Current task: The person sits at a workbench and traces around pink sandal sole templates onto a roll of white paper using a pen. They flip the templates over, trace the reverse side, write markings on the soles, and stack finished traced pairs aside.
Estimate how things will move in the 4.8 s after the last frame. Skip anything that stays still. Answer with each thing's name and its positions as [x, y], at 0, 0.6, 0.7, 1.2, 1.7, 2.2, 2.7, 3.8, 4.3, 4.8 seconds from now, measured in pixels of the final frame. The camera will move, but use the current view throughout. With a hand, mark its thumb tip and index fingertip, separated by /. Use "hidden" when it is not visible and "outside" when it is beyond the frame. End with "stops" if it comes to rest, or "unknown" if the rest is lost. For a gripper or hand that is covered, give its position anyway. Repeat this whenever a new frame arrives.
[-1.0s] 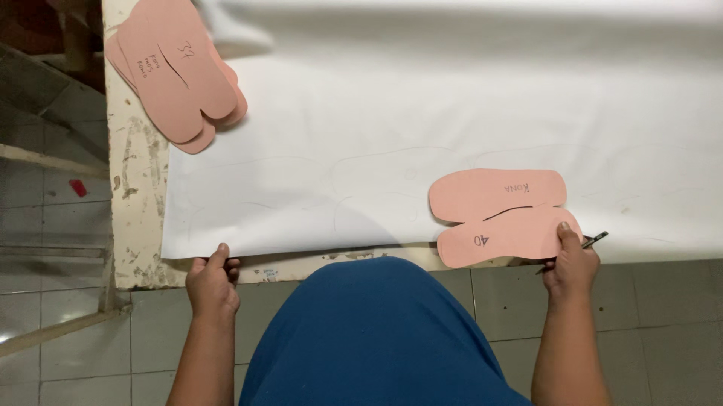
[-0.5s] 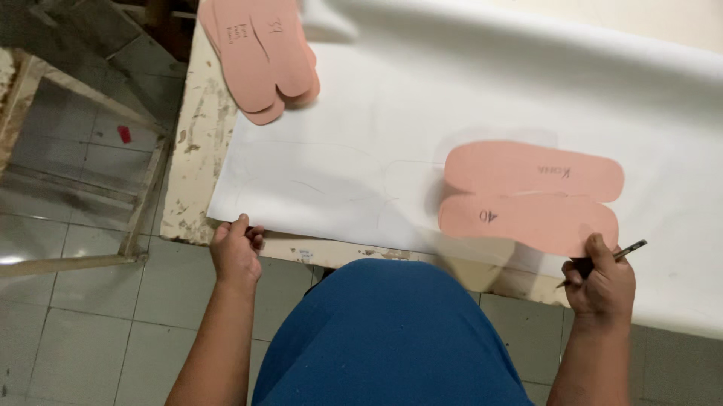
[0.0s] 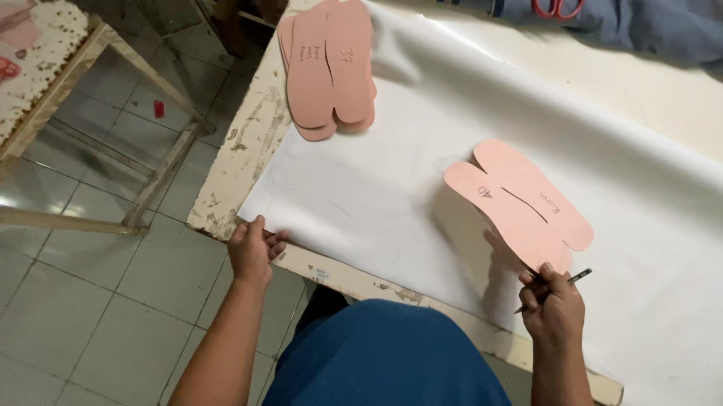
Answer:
pink sole template marked 40: [520, 209] outside stops
pink sole template marked 37: [329, 62] [329, 62] [329, 62] [319, 68] [339, 143] [418, 60] [393, 1] [393, 1] [393, 1] [369, 18]
pink sole template marked KONA 38: [317, 132] [317, 132] [317, 132] [305, 138] [328, 217] [298, 120] [250, 108] [509, 47] [496, 37] [496, 37]
pink sole template marked 36: [371, 99] [371, 99] [371, 99] [371, 99] [371, 99] [371, 99] [371, 99] [371, 99] [304, 67] [298, 120]
black pen: [561, 288] [424, 157] [406, 168] [382, 143] [414, 189] [485, 137] [351, 185] [474, 144] [372, 113] [407, 101]
left hand: [259, 216]/[266, 223] [265, 227]/[264, 243] [257, 212]/[256, 224] [295, 130]/[301, 130] [285, 182]/[304, 168] [245, 159]/[256, 148] [277, 170]/[291, 182] [300, 90]/[304, 96] [276, 78]/[278, 92] [259, 116]/[279, 117]
right hand: [550, 265]/[549, 264] [398, 145]/[408, 141] [384, 154]/[395, 152] [360, 132]/[364, 132] [395, 172]/[400, 186] [480, 113]/[473, 112] [327, 188]/[330, 187] [461, 119]/[462, 121] [347, 102]/[349, 105] [392, 85]/[387, 88]

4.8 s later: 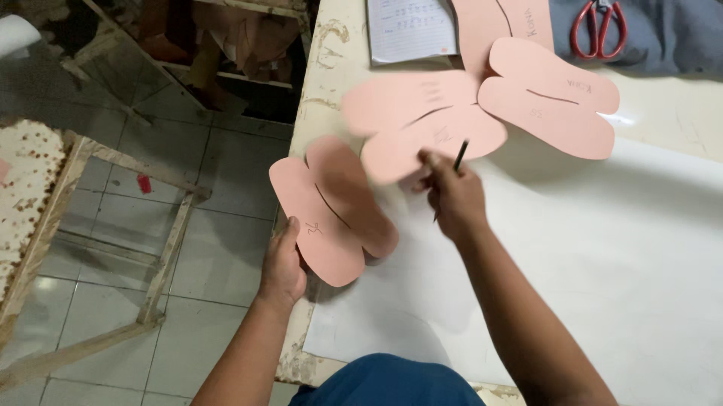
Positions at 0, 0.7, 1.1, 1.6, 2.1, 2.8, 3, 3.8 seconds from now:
pink sole template marked 37: [427, 121] [375, 178] [372, 119] [408, 96] hidden hidden hidden hidden
pink sole template marked KONA 38: [550, 98] [456, 131] [403, 166] [459, 102] [483, 83] hidden hidden hidden
pink sole template marked 36: [332, 210] [364, 216] [347, 170] [398, 159] [488, 97] [488, 97] [488, 97] hidden
pink sole template with bold KONA lettering: hidden outside outside [531, 104] [497, 214] [430, 211] [437, 219] [443, 219]
black pen: [454, 171] [519, 175] [593, 38] [593, 155] [592, 267] [550, 271] [536, 269] [529, 261]
left hand: [292, 218]/[309, 207] [327, 190]/[344, 185] [345, 200]/[346, 184] [374, 128]/[383, 115] [362, 211]/[358, 202] [378, 238]/[384, 229] [391, 240]/[385, 228] [367, 248]/[365, 226]
right hand: [435, 159]/[424, 157] [491, 163]/[486, 158] [574, 16]/[578, 14] outside [553, 267]/[566, 248] [515, 262]/[530, 244] [504, 263]/[503, 258] [508, 251]/[504, 243]

